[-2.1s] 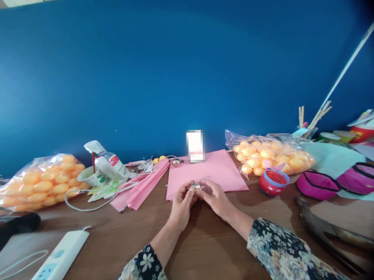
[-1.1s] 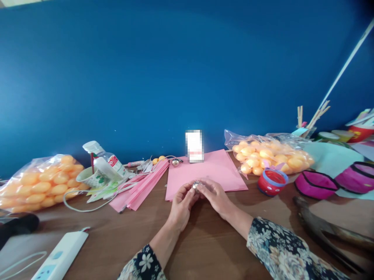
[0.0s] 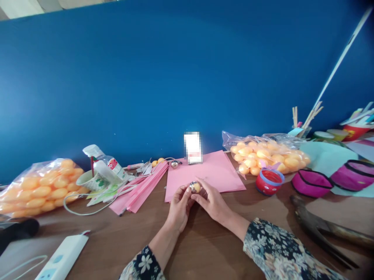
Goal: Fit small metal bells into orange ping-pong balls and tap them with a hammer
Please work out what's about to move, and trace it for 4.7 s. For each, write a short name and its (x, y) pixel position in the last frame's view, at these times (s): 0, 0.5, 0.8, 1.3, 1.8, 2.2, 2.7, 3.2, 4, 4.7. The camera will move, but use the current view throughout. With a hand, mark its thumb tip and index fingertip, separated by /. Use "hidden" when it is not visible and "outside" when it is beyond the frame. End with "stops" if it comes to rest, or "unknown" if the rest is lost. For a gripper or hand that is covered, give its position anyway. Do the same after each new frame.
right hand: (195, 193)/(194, 178) (195, 192)/(193, 179) (197, 192)/(194, 179) (201, 185)/(198, 173) (211, 179)/(204, 175) (208, 179)/(208, 182) (209, 178)/(208, 179) (203, 181)/(200, 181) (201, 185)/(199, 185) (199, 185)/(197, 186)

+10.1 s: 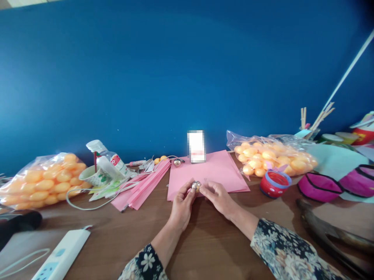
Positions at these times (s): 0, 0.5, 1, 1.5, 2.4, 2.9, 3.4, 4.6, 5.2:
right hand: (201, 187)/(198, 190) (201, 188)/(198, 190) (201, 188)/(198, 190) (201, 189)/(200, 192) (201, 188)/(202, 191) (201, 189)/(201, 191) (202, 188)/(203, 190) (198, 195)/(199, 186) (198, 196)/(196, 183)

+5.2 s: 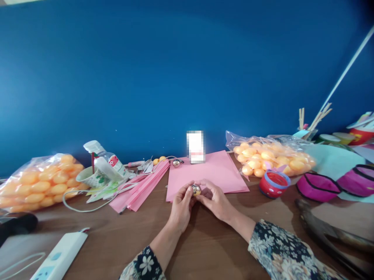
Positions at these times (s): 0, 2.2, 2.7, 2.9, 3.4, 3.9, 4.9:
claw hammer with wooden handle: (336, 234) (353, 247) (318, 241) (302, 238) (252, 229) (239, 222) (235, 222)
left hand: (191, 188)/(193, 182) (201, 195)/(194, 180) (197, 194)/(194, 181) (196, 193)/(194, 181) (199, 195)/(196, 180) (203, 197)/(200, 182) (203, 198)/(201, 186)
right hand: (197, 197)/(195, 184) outside/(344, 231) unknown

